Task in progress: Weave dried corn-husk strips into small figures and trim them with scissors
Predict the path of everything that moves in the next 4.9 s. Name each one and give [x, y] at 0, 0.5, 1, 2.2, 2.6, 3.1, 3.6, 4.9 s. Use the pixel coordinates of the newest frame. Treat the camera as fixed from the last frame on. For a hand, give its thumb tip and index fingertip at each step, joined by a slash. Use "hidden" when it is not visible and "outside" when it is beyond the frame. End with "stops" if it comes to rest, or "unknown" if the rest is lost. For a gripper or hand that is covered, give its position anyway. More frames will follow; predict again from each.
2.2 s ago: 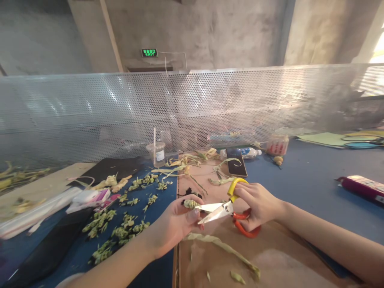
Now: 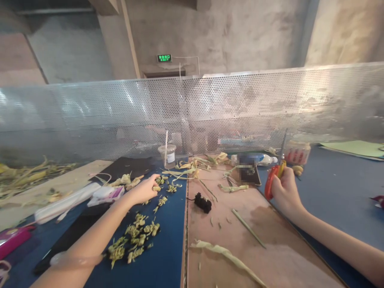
scissors with red and yellow handles: [278, 166] [270, 168] [266, 172] [256, 206] [253, 222] hidden outside outside
green woven corn-husk figure: hidden hidden hidden [163, 260] [163, 273] [213, 274] outside outside
left hand: [156, 191]/[161, 178] [156, 181]/[160, 177] [155, 184]/[160, 183] [166, 280]/[166, 244] outside/[164, 254] outside/[210, 260] outside/[229, 276] outside/[234, 283]
right hand: [272, 174]/[275, 173] [263, 176]/[269, 174] [259, 185]/[270, 179] [260, 226]/[264, 208] [259, 239]/[257, 215] unknown

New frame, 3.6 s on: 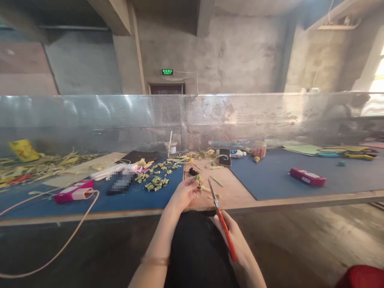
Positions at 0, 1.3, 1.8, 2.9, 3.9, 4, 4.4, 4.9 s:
scissors with red and yellow handles: [220, 214] [216, 213] [216, 213] [217, 212] [227, 188] [226, 188] [223, 188] [223, 188]
green woven corn-husk figure: [198, 180] [203, 184] [202, 184] [201, 183] [199, 188] [199, 189] [198, 191] [198, 192]
left hand: [199, 182]/[200, 178] [205, 189]/[201, 181] [204, 189]/[201, 181] [203, 186]/[200, 179] [202, 184]/[204, 183] [202, 185]/[204, 184] [203, 188]/[206, 186] [203, 189]/[205, 187]
right hand: [216, 219]/[214, 223] [215, 219]/[211, 219] [214, 221]/[211, 221] [214, 219]/[214, 223] [230, 194]/[232, 186] stops

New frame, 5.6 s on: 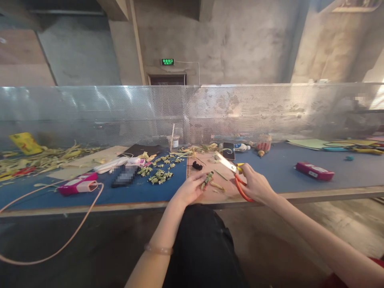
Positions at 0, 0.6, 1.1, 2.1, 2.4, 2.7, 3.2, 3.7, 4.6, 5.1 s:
scissors with red and yellow handles: [236, 172] [237, 199] [221, 204] [220, 204] [220, 205] [220, 207] [222, 205] [221, 206] stops
green woven corn-husk figure: [207, 179] [197, 171] [198, 172] stops
left hand: [208, 179]/[210, 175] [201, 173]/[199, 168] [200, 174]/[198, 170] [203, 176]/[200, 174] [204, 176]/[201, 175] [204, 176]/[201, 176] [204, 176]/[202, 174] stops
right hand: [235, 177]/[238, 176] [228, 202]/[230, 205] [218, 211]/[223, 212] [216, 212]/[221, 214] [215, 213]/[220, 216] [215, 213]/[220, 219] stops

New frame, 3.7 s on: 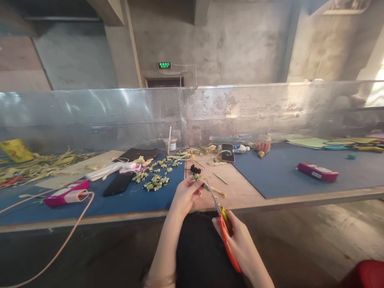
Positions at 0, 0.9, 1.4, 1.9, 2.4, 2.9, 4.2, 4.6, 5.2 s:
right hand: [215, 222]/[220, 227] [215, 222]/[222, 230] [216, 221]/[223, 229] [221, 219]/[225, 227] [224, 223]/[227, 214] [224, 225]/[227, 213] [224, 224]/[227, 213] [227, 223]/[230, 213] [229, 222]/[231, 211]

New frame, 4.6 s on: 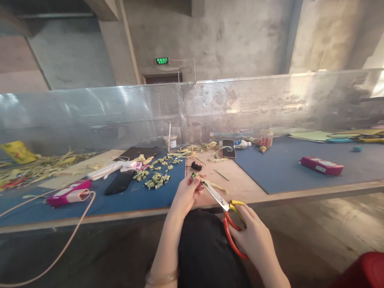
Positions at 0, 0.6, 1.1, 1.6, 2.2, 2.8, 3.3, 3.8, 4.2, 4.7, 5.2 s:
scissors with red and yellow handles: [227, 208] [228, 207] [228, 207] [237, 204] [230, 207] stops
left hand: [199, 177]/[203, 178] [202, 180]/[206, 179] [203, 179]/[207, 181] [200, 178]/[205, 174] [197, 177]/[196, 172] [198, 177]/[196, 176] [198, 178]/[195, 177] [198, 177]/[194, 177] [198, 178]/[195, 178] [202, 179]/[197, 181] [203, 180]/[198, 182]
right hand: [229, 220]/[231, 209] [231, 218]/[233, 208] [230, 218]/[232, 208] [235, 213]/[240, 202] [232, 218]/[233, 207] stops

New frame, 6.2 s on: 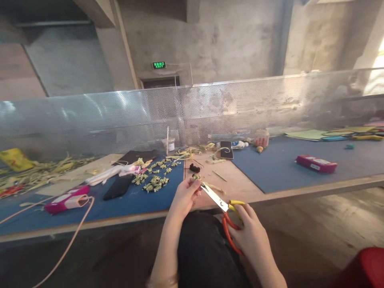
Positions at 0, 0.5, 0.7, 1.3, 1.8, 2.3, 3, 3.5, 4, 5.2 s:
scissors with red and yellow handles: [226, 208] [225, 207] [225, 207] [225, 207] [226, 207] [235, 204] [232, 212] [229, 214] [242, 201] [227, 194]
green woven corn-husk figure: [196, 178] [196, 178] [196, 178] [196, 178] [196, 178] [197, 178] [196, 175] [196, 176] [203, 184] [207, 190]
left hand: [199, 181]/[197, 186] [200, 181]/[197, 186] [200, 181]/[198, 186] [200, 181]/[198, 187] [200, 181]/[197, 187] [198, 180]/[197, 182] [196, 178]/[196, 177] [197, 179]/[198, 174] [202, 184]/[202, 182] [208, 194]/[210, 190]
right hand: [228, 219]/[229, 208] [227, 218]/[229, 208] [228, 218]/[229, 208] [228, 218]/[230, 207] [228, 217]/[230, 208] [232, 214]/[238, 204] [228, 221]/[230, 229] [226, 223]/[227, 232] [226, 204]/[228, 202] [214, 200]/[218, 195]

